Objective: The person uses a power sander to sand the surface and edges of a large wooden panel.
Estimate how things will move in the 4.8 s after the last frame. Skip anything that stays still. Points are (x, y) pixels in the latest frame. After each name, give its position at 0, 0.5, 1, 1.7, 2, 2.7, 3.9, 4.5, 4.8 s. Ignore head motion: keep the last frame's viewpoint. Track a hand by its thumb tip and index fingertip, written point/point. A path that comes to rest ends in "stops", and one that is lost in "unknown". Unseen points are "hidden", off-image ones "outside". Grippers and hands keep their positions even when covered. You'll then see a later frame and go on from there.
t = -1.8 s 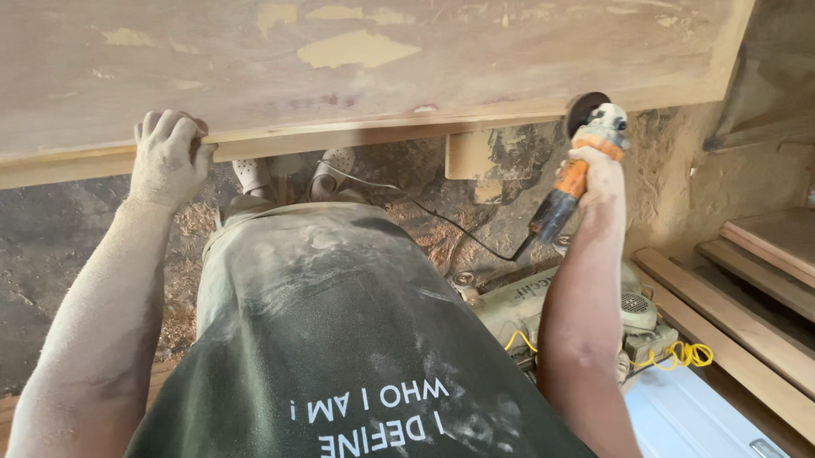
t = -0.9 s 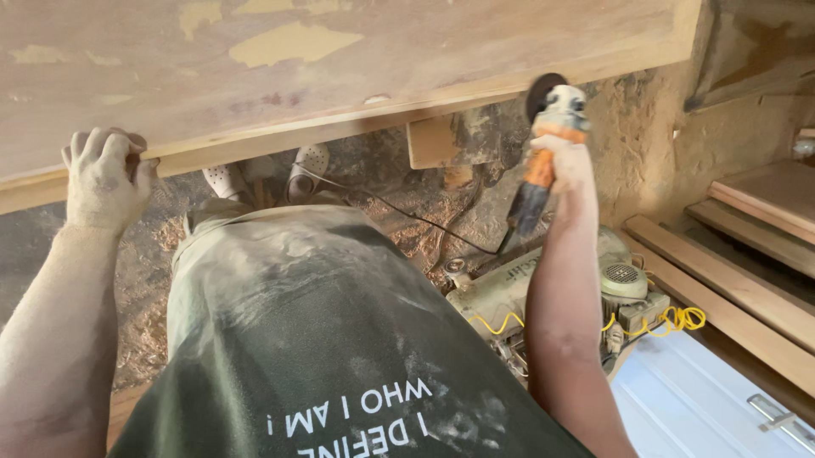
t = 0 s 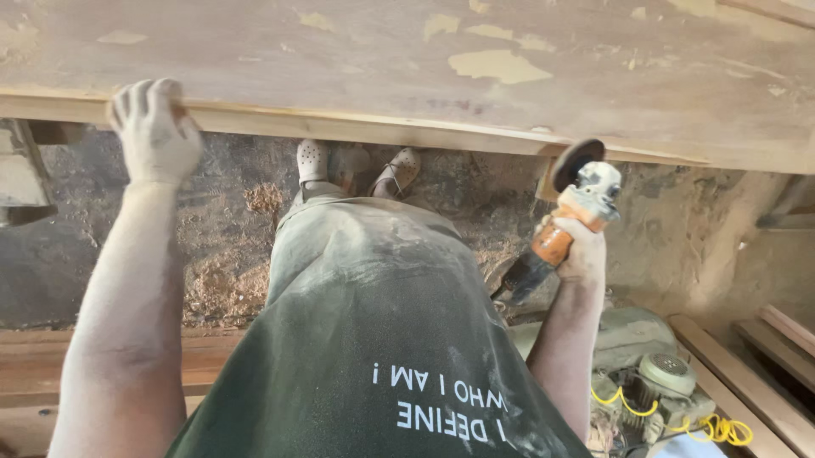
orange and white angle grinder with sanding disc: (564, 223) (466, 215) (360, 170) (347, 161) (424, 170) (609, 178) (342, 145) (573, 179) (656, 173)
long thin wooden strip: (344, 118) (314, 112) (272, 99) (287, 105) (335, 111) (386, 119) (288, 106) (401, 114) (410, 114)
left hand: (176, 119)/(173, 96) (222, 114)/(226, 98) (229, 99)/(221, 100) (208, 103)/(197, 108) (225, 108)/(218, 110) (237, 115)/(229, 117) (225, 106)/(217, 106) (229, 112)/(221, 116) (217, 110)/(207, 114)
right hand: (562, 221)/(564, 200) (454, 220)/(456, 196) (339, 190)/(348, 169) (329, 179)/(339, 165) (405, 182)/(414, 169) (601, 168)/(602, 163) (326, 170)/(343, 161) (556, 180)/(563, 164) (652, 161)/(654, 154)

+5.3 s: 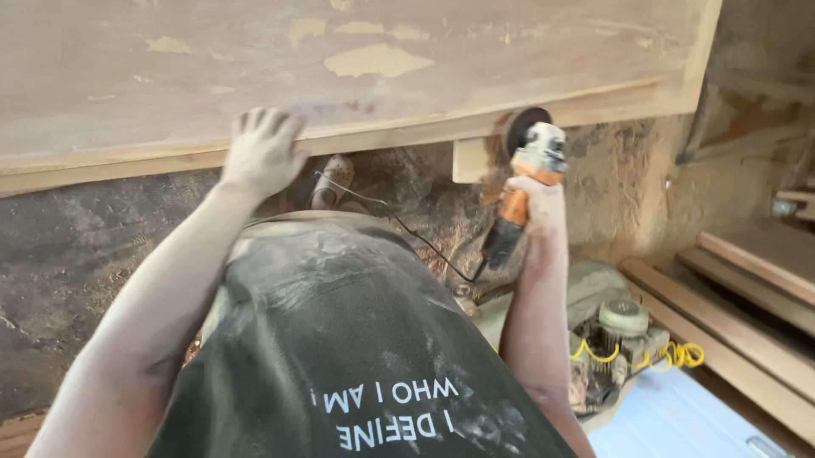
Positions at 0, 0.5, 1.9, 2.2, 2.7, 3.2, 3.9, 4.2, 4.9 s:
orange and white angle grinder with sanding disc: (528, 178) (412, 189) (527, 169) (555, 164) (594, 172) (513, 203) (401, 187) (392, 183) (360, 204)
long thin wooden strip: (325, 132) (281, 139) (306, 143) (311, 143) (306, 146) (247, 143) (45, 150) outside hidden
left hand: (305, 151)/(301, 117) (217, 153)/(217, 148) (246, 160)/(243, 154) (242, 162)/(239, 156) (242, 159)/(239, 151) (239, 151)/(234, 139) (54, 149)/(35, 138) outside outside
right hand: (514, 182)/(518, 170) (394, 205)/(400, 191) (511, 168)/(513, 157) (542, 159)/(543, 150) (594, 155)/(594, 146) (508, 201)/(510, 184) (392, 197)/(388, 173) (381, 197)/(379, 174) (346, 216)/(350, 188)

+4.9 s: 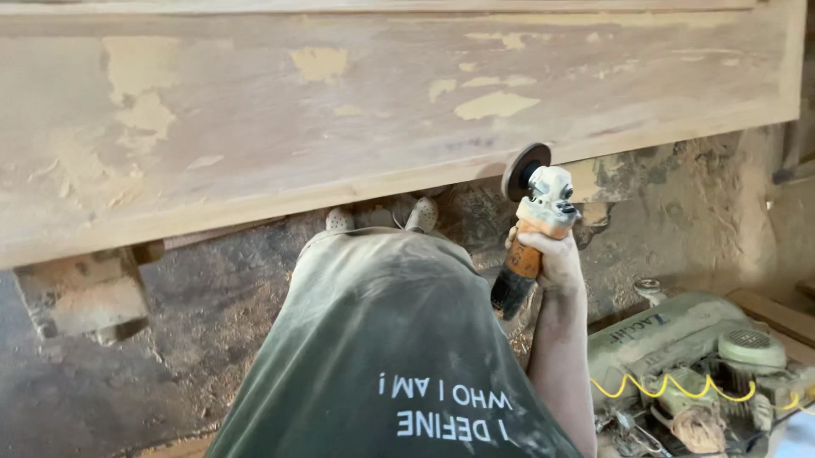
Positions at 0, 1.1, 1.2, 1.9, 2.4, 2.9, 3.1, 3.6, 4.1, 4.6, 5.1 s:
orange and white angle grinder with sanding disc: (535, 226) (553, 248) (544, 248) (433, 223) (392, 217) (481, 200) (534, 197) (624, 188) (552, 191) (437, 200) (444, 200)
long thin wooden strip: hidden (411, 163) (405, 166) (372, 180) (404, 175) (425, 174) (451, 170) (460, 171) (441, 173) (394, 182) (455, 167)
left hand: outside (191, 195)/(206, 179) (208, 201)/(232, 184) (275, 205)/(264, 202) (286, 209)/(275, 207) (289, 212)/(280, 217) (292, 213)/(284, 217) (293, 214)/(285, 217) (293, 213)/(284, 215) (273, 213)/(265, 214) (284, 214)/(276, 217)
right hand: (525, 237)/(523, 214) (539, 263)/(539, 236) (532, 263)/(531, 237) (415, 242)/(423, 225) (384, 240)/(400, 223) (469, 217)/(476, 207) (519, 210)/(523, 203) (610, 183)/(612, 174) (533, 191)/(537, 181) (422, 217)/(432, 206) (440, 226)/(451, 209)

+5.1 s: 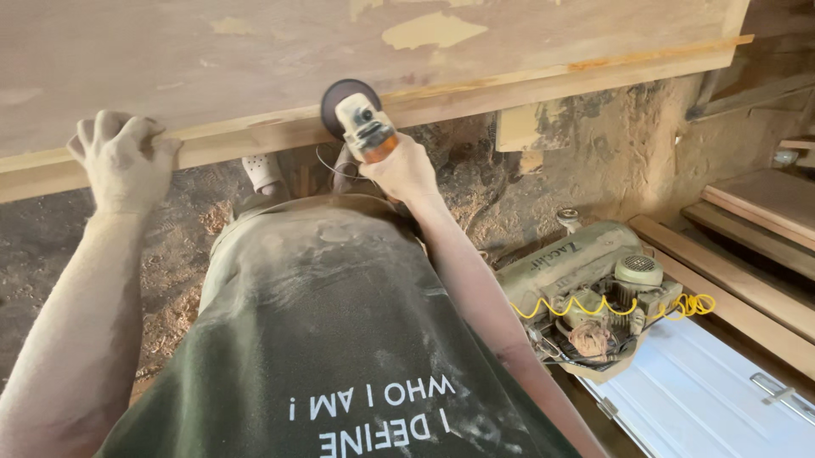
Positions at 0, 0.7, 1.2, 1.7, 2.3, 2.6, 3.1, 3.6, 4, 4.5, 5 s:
orange and white angle grinder with sanding disc: (371, 137) (594, 124) (522, 147) (414, 135) (485, 136) (530, 137) (423, 124) (540, 132) (527, 139) (405, 141) (461, 138)
long thin wooden strip: (388, 97) (417, 93) (425, 87) (361, 103) (371, 106) (367, 105) (365, 104) (369, 102) (346, 109) (336, 114) (351, 105)
left hand: (170, 147)/(160, 151) (167, 136)/(154, 126) (372, 102)/(374, 92) (283, 125)/(276, 116) (280, 126)/(272, 124) (280, 127)/(272, 126) (280, 124)/(270, 125) (283, 129)/(272, 116) (236, 134)/(232, 130) (296, 128)/(287, 119) (292, 122)/(282, 122)
right hand: (365, 168)/(380, 148) (582, 117)/(584, 108) (505, 157)/(508, 141) (412, 167)/(423, 150) (471, 151)/(477, 142) (513, 136)/(517, 126) (415, 150)/(426, 138) (524, 131)/(530, 122) (510, 139)/(515, 126) (399, 169)/(410, 154) (447, 160)/(459, 146)

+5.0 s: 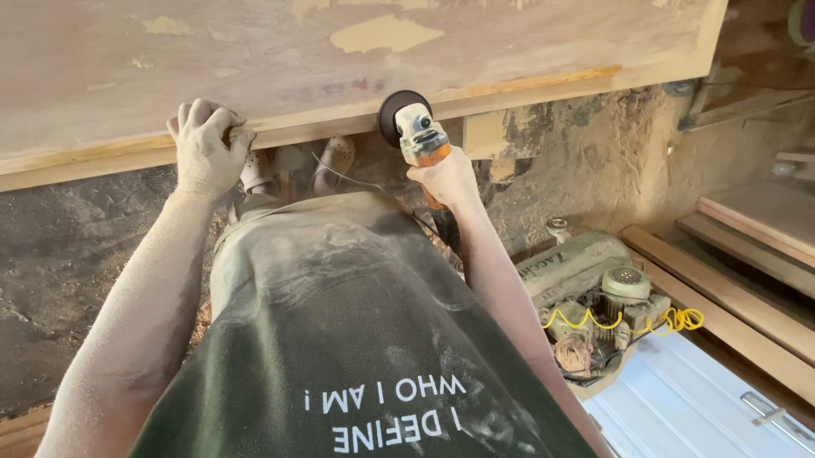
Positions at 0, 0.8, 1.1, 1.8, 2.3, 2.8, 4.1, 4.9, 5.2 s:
orange and white angle grinder with sanding disc: (424, 150) (523, 144) (568, 134) (563, 126) (618, 115) (540, 93) (531, 169) (289, 200) (262, 189)
long thin wooden strip: (312, 116) (334, 111) (338, 110) (353, 107) (350, 114) (351, 96) (270, 128) (158, 125) (173, 121)
left hand: (250, 132)/(239, 132) (241, 133)/(232, 137) (236, 137)/(230, 136) (227, 137)/(220, 137) (230, 142)/(225, 140) (229, 136)/(222, 138) (191, 164)/(160, 127) (87, 147)/(93, 143) (140, 133)/(141, 112)
right hand: (409, 173)/(423, 159) (507, 154)/(512, 141) (552, 130)/(557, 120) (547, 129)/(554, 115) (608, 105)/(610, 92) (525, 104)/(532, 86) (525, 164)/(528, 136) (272, 217)/(279, 195) (245, 208)/(252, 188)

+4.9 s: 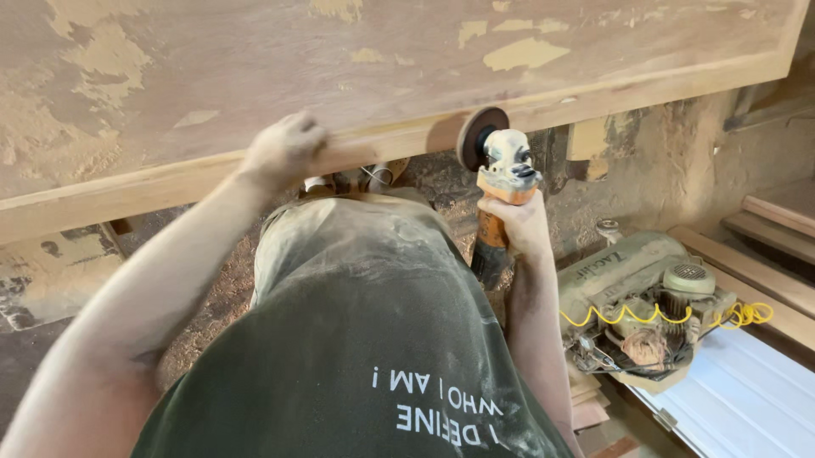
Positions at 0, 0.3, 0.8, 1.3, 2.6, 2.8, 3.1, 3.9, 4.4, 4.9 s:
orange and white angle grinder with sanding disc: (502, 188) (478, 179) (471, 163) (452, 166) (581, 157) (607, 150) (660, 140) (494, 151) (504, 150) (608, 146)
long thin wooden strip: (382, 129) (391, 125) (397, 121) (390, 128) (508, 120) (523, 118) (525, 115) (442, 123) (452, 119) (551, 109)
left hand: (327, 148)/(327, 145) (364, 136)/(366, 119) (179, 163)/(175, 159) (349, 136)/(343, 138) (368, 154)/(364, 154) (373, 154)/(369, 156) (372, 149)/(367, 153) (337, 150)/(347, 124) (339, 153)/(346, 122) (470, 131)/(472, 102)
right hand: (486, 203)/(489, 184) (462, 196)/(465, 179) (458, 188)/(456, 171) (441, 189)/(446, 175) (565, 164)/(567, 155) (594, 156)/(596, 146) (649, 138)/(650, 126) (484, 169)/(489, 156) (489, 163)/(495, 152) (593, 152)/(594, 144)

